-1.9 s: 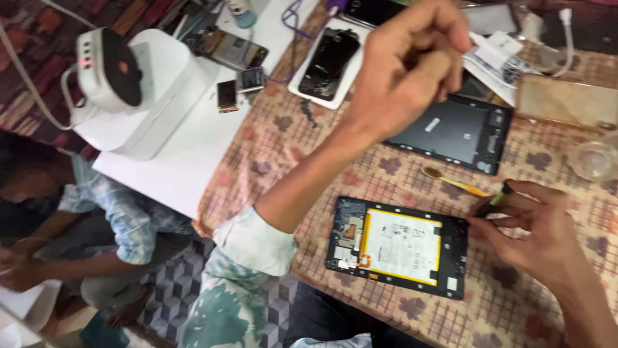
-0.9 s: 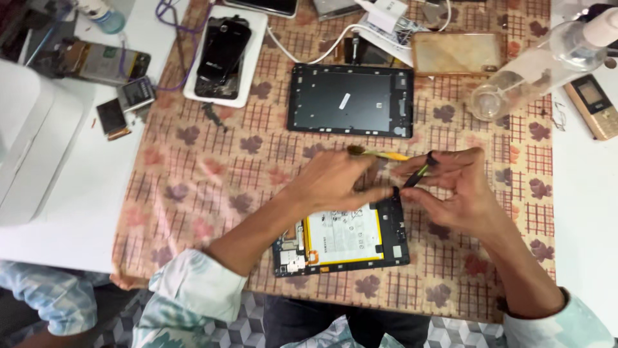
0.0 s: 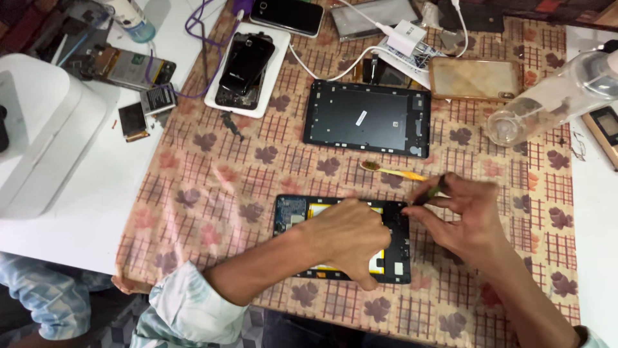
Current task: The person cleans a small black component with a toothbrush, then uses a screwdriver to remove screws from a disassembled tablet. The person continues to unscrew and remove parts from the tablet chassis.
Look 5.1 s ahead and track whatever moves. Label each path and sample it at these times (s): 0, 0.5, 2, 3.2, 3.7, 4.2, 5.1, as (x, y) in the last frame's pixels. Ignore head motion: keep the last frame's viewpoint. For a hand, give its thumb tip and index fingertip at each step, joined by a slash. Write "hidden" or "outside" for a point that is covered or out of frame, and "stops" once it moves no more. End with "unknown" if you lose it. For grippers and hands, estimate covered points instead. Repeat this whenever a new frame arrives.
black and green screwdriver: (428, 194) (407, 198) (418, 185) (423, 185) (430, 187) (424, 191) (467, 157)
left hand: (364, 284)/(353, 248) (381, 273)/(359, 245) (381, 212)/(354, 216) (384, 206)/(357, 209) (383, 209)/(355, 206) (380, 209)/(354, 208) (346, 141)/(332, 160)
right hand: (414, 210)/(436, 185) (408, 204)/(430, 183) (414, 202)/(438, 169) (422, 198)/(441, 163) (423, 201)/(429, 187) (410, 204)/(437, 175) (440, 164)/(495, 155)

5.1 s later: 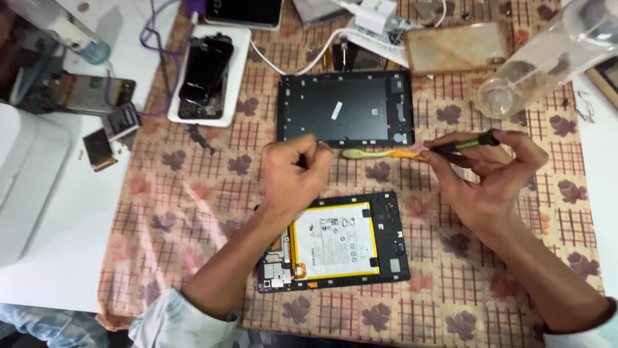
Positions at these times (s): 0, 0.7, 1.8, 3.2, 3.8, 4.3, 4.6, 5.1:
black and green screwdriver: (456, 146) (420, 172) (424, 192) (411, 219) (411, 219) (411, 215) (417, 212) (420, 213)
left hand: (323, 144)/(311, 167) (315, 133)/(310, 129) (318, 128)/(313, 133) (359, 159)/(351, 159) (357, 155)/(347, 155) (357, 158)/(349, 154) (360, 161)/(345, 156) (360, 159)/(336, 162)
right hand: (428, 156)/(485, 142) (399, 180)/(426, 165) (398, 189)/(417, 179) (402, 220)/(419, 222) (402, 219)/(419, 221) (403, 218)/(420, 217) (405, 213)/(427, 209) (399, 206)/(404, 194)

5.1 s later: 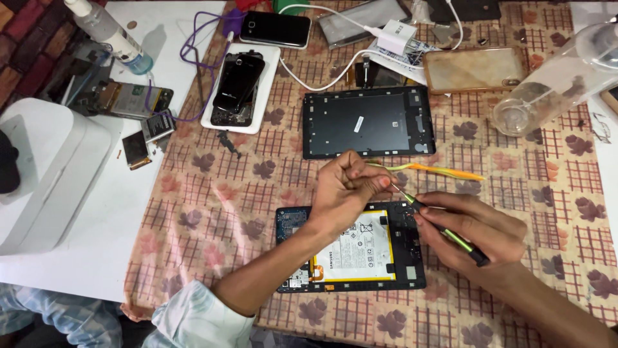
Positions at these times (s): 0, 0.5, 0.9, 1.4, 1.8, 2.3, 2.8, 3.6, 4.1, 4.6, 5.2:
black and green screwdriver: (439, 224) (473, 208) (466, 210) (463, 212) (461, 212) (443, 198) (449, 193) (451, 190) (457, 187) stops
left hand: (382, 174)/(359, 175) (389, 177)/(386, 166) (383, 204)/(387, 197) (383, 209)/(393, 205) (383, 210)/(395, 207) (384, 209)/(393, 204) (380, 208)/(390, 202) (394, 215)/(393, 203) (398, 211)/(399, 204) (397, 210)/(400, 203) (397, 208)/(401, 199)
right hand: (419, 217)/(424, 205) (451, 204)/(452, 194) (439, 208)/(442, 202) (435, 210)/(439, 205) (433, 211)/(437, 206) (430, 206)/(466, 167) (435, 204)/(473, 180) (440, 201)/(481, 170) (446, 200)/(491, 168) (448, 199)/(498, 166) (443, 203)/(490, 183)

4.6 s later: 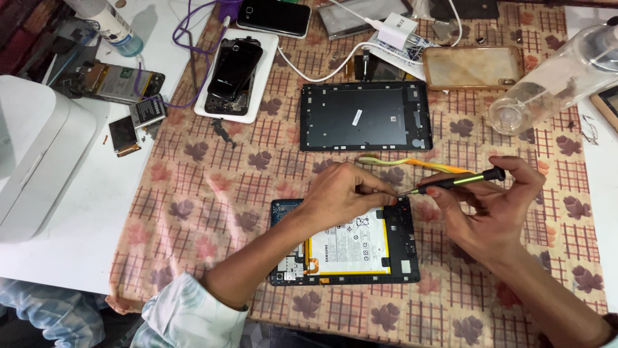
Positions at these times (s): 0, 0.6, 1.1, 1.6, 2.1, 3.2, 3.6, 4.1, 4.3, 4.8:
black and green screwdriver: (452, 182) (452, 185) (436, 186) (433, 188) (431, 187) (420, 188) (424, 175) (413, 180) (417, 182) (410, 181)
left hand: (389, 204)/(391, 196) (388, 201)/(392, 192) (376, 200)/(382, 195) (375, 200)/(382, 198) (375, 200)/(382, 198) (375, 199)/(383, 193) (379, 202)/(386, 196) stops
right hand: (438, 194)/(490, 163) (435, 197)/(483, 179) (425, 202)/(459, 164) (422, 202)/(454, 169) (420, 201)/(452, 171) (417, 205)/(447, 171) (417, 194)/(442, 152) (408, 199)/(430, 158) (403, 201)/(420, 165) (396, 201)/(421, 163)

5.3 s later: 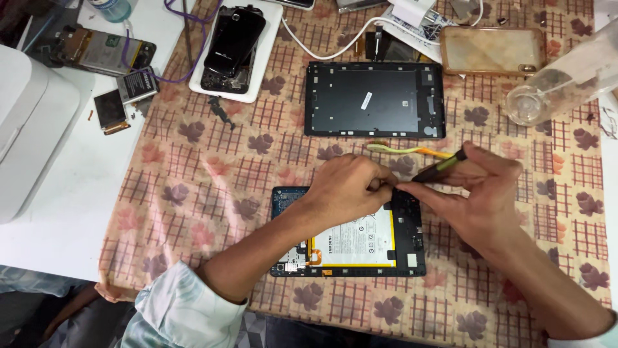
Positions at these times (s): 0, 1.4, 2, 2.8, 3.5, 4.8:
black and green screwdriver: (436, 170) (417, 183) (424, 177) (415, 174) (411, 179) (415, 168)
left hand: (384, 191)/(392, 184) (390, 193)/(392, 186) (394, 195)/(394, 184) (384, 196)/(394, 188) (397, 241)/(384, 175) (417, 269)/(394, 151)
right hand: (410, 185)/(431, 154) (404, 200)/(413, 177) (408, 193)/(431, 164) (424, 189)/(448, 159) (405, 193)/(411, 176) (415, 181)/(441, 149)

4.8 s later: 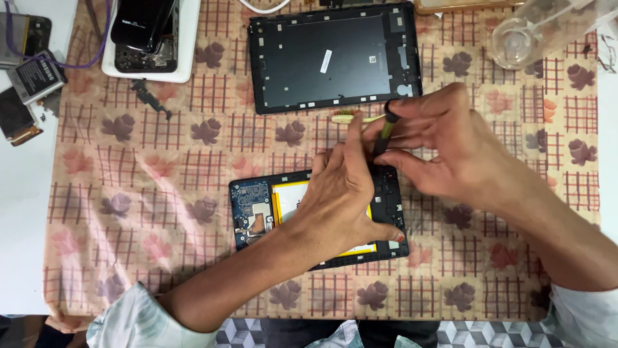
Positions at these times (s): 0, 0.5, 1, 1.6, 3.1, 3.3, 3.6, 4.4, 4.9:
black and green screwdriver: (384, 134) (387, 136) (401, 78) (444, 85) (453, 115) (454, 117) (453, 119) (451, 127) (449, 127)
left hand: (398, 242)/(359, 117) (402, 244)/(351, 109) (406, 238)/(386, 159) (382, 151)/(365, 125) (382, 155)/(378, 145) (380, 154)/(376, 145) (380, 153)/(376, 144) stops
right hand: (387, 149)/(413, 107) (379, 148)/(424, 102) (414, 82)/(458, 71) (472, 75)/(520, 60) (485, 101)/(523, 86) (486, 104)/(527, 87) (484, 106)/(525, 90) (481, 118)/(528, 115) (481, 118)/(528, 116)

